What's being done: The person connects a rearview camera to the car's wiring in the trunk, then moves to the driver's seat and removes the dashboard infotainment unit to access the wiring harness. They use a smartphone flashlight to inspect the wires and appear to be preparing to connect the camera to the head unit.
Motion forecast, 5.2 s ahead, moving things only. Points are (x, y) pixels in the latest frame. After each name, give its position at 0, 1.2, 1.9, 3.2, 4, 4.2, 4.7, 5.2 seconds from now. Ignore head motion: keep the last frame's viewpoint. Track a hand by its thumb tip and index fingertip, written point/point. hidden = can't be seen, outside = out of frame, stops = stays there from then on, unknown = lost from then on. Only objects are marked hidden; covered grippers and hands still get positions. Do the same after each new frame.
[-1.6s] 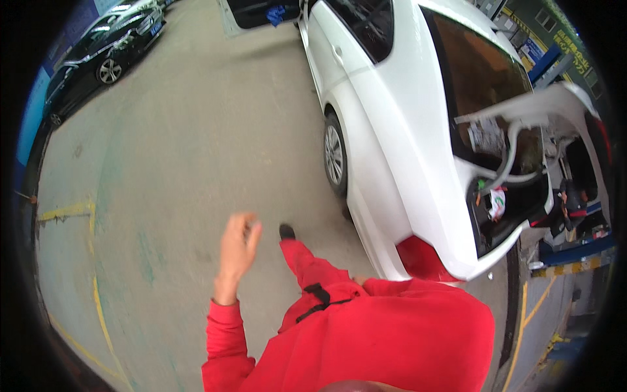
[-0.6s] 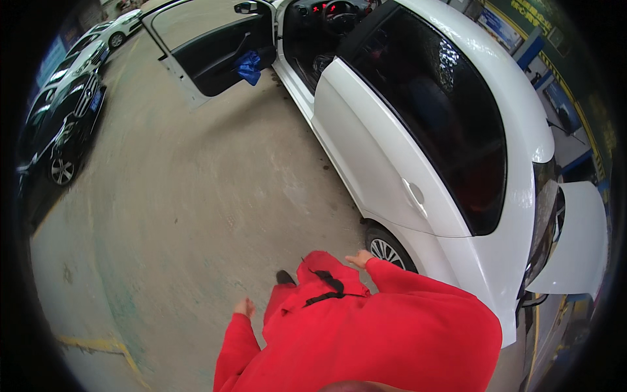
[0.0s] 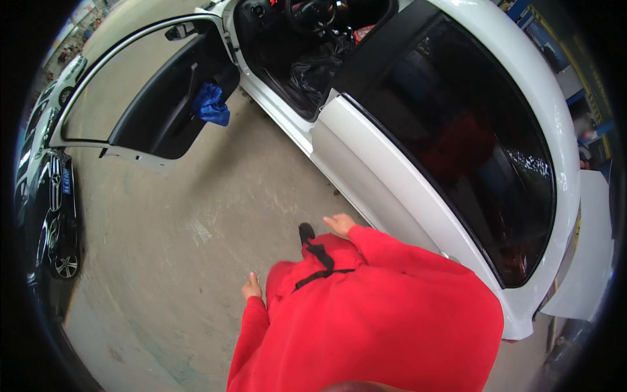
left hand: (252, 270)/(253, 283) (221, 121)/(223, 134) (251, 111)/(252, 119) unknown
right hand: (325, 219)/(335, 226) (300, 108)/(304, 114) (313, 57)/(318, 59) (339, 48)/(342, 49) (337, 47)/(340, 48) (336, 46)/(340, 47) (345, 24)/(345, 24) (339, 26)/(340, 32)

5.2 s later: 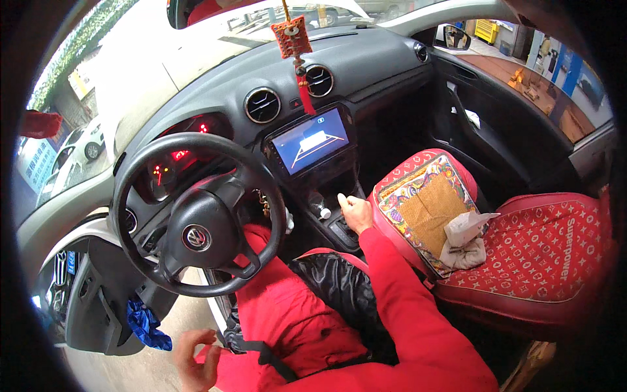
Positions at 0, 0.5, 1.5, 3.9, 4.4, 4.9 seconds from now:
left hand: (214, 348)/(208, 334) (222, 341)/(225, 341) (214, 340)/(220, 342) unknown
right hand: (343, 197)/(347, 208) (349, 204)/(347, 209) (350, 193)/(346, 206) (304, 351)/(307, 347) (336, 221)/(327, 221) (365, 150)/(348, 160)

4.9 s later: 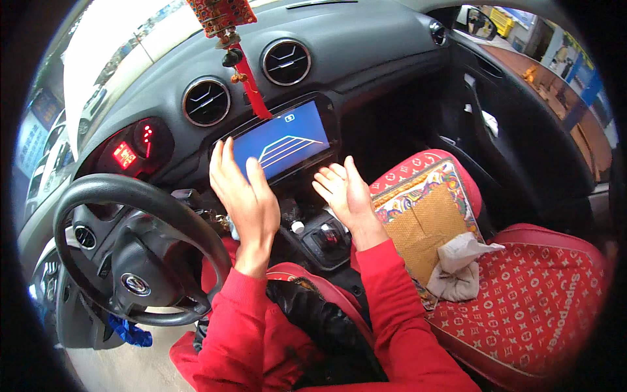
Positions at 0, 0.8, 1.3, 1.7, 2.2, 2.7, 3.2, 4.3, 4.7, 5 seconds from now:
black touchscreen head unit: (281, 141) (282, 143) (281, 147) (289, 164) (316, 193) (319, 206) (314, 210) stops
left hand: (253, 162)/(230, 145) (228, 131)/(228, 123) (239, 134)/(233, 129) (246, 163)/(245, 154) (293, 221)/(293, 202) (285, 231)/(290, 207) (282, 231)/(293, 211) (289, 238)/(292, 216) (295, 237)/(294, 213) (298, 237)/(296, 213)
right hand: (352, 157)/(330, 163) (340, 150)/(323, 156) (332, 164)/(311, 166) (360, 156)/(317, 168) (357, 165)/(331, 175) (368, 193)/(335, 201) (364, 206)/(334, 204) (359, 202)/(330, 203) stops

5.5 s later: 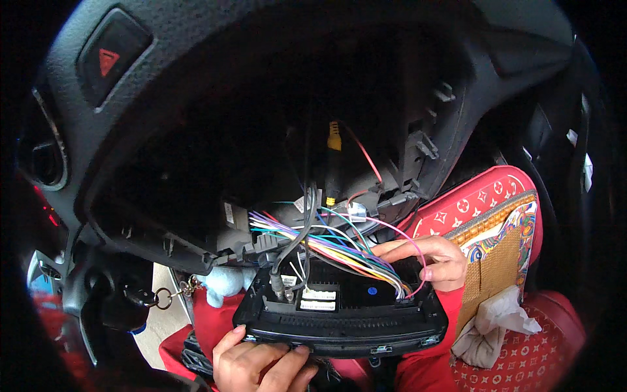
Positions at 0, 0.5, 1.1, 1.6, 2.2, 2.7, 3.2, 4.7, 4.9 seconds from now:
black touchscreen head unit: (341, 312) (343, 309) (351, 297) (362, 272) (349, 311) stops
left hand: (309, 360)/(308, 346) (308, 359)/(307, 344) outside/(321, 387) outside/(300, 390) outside outside outside (213, 391)/outside (214, 391)/outside
right hand: (428, 280)/(383, 260) (429, 272)/(388, 254) (428, 226)/(412, 217) (455, 191)/(428, 187) outside outside outside/(291, 391) outside/(300, 391) outside

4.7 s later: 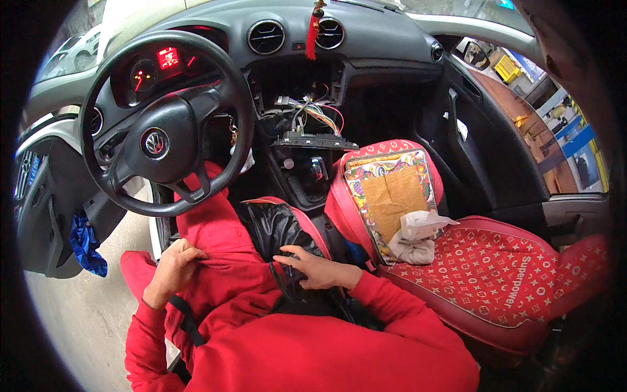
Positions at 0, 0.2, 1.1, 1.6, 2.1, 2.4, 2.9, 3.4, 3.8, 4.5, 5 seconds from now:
black smartphone: (291, 274) (293, 270) (381, 112) (347, 112) (316, 112) (320, 108) (323, 105) (314, 147) (310, 168) (328, 156) (324, 148)
left hand: (196, 265)/(201, 258) (197, 265)/(204, 258) (235, 242)/(225, 230) (253, 235)/(241, 229) (250, 235)/(241, 227) (251, 233)/(241, 226) (252, 232)/(241, 226) (255, 236)/(246, 224) (279, 164)/(281, 153) (285, 131)/(283, 121) (290, 130)/(287, 117)
right hand: (301, 282)/(276, 258) (307, 271)/(285, 253) (388, 126)/(381, 106) (350, 126)/(340, 112) (329, 114)/(306, 107) (334, 108)/(310, 103) (330, 113)/(313, 101) (333, 171)/(308, 141) (339, 181)/(305, 159) (349, 168)/(316, 147) (351, 162)/(318, 144)

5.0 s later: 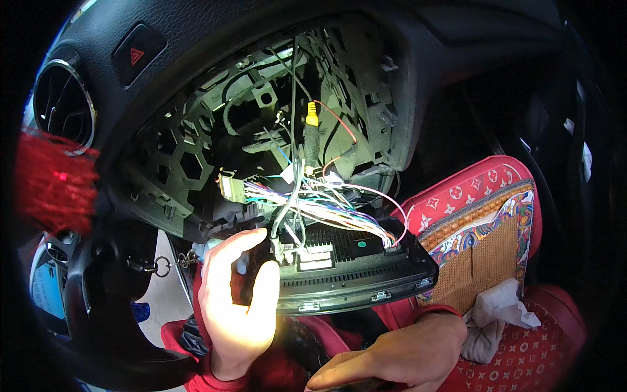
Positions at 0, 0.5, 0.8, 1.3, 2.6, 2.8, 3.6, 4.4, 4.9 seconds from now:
black smartphone: (322, 389) (320, 364) (330, 357) (369, 332) (402, 344) (395, 344) (390, 341) (403, 354) (368, 351)
black video cable with yellow plug: (312, 115) (312, 115) (312, 115) (312, 115) (312, 115) (312, 115) (327, 111) (291, 130) (285, 132)
left hand: (268, 268)/(252, 237) (264, 254)/(254, 225) (265, 257)/(252, 227) (268, 258)/(257, 220) (296, 152)/(276, 89) (299, 109)/(277, 75) (303, 118)/(293, 100) (273, 88)/(262, 127) (257, 96)/(250, 130)
right hand: outside/(313, 369) outside/(308, 343) outside/(310, 331) (372, 389)/(315, 339) (369, 383)/(327, 350) (366, 388)/(321, 346) (366, 383)/(316, 338) (368, 381)/(293, 349) outside/(300, 327)

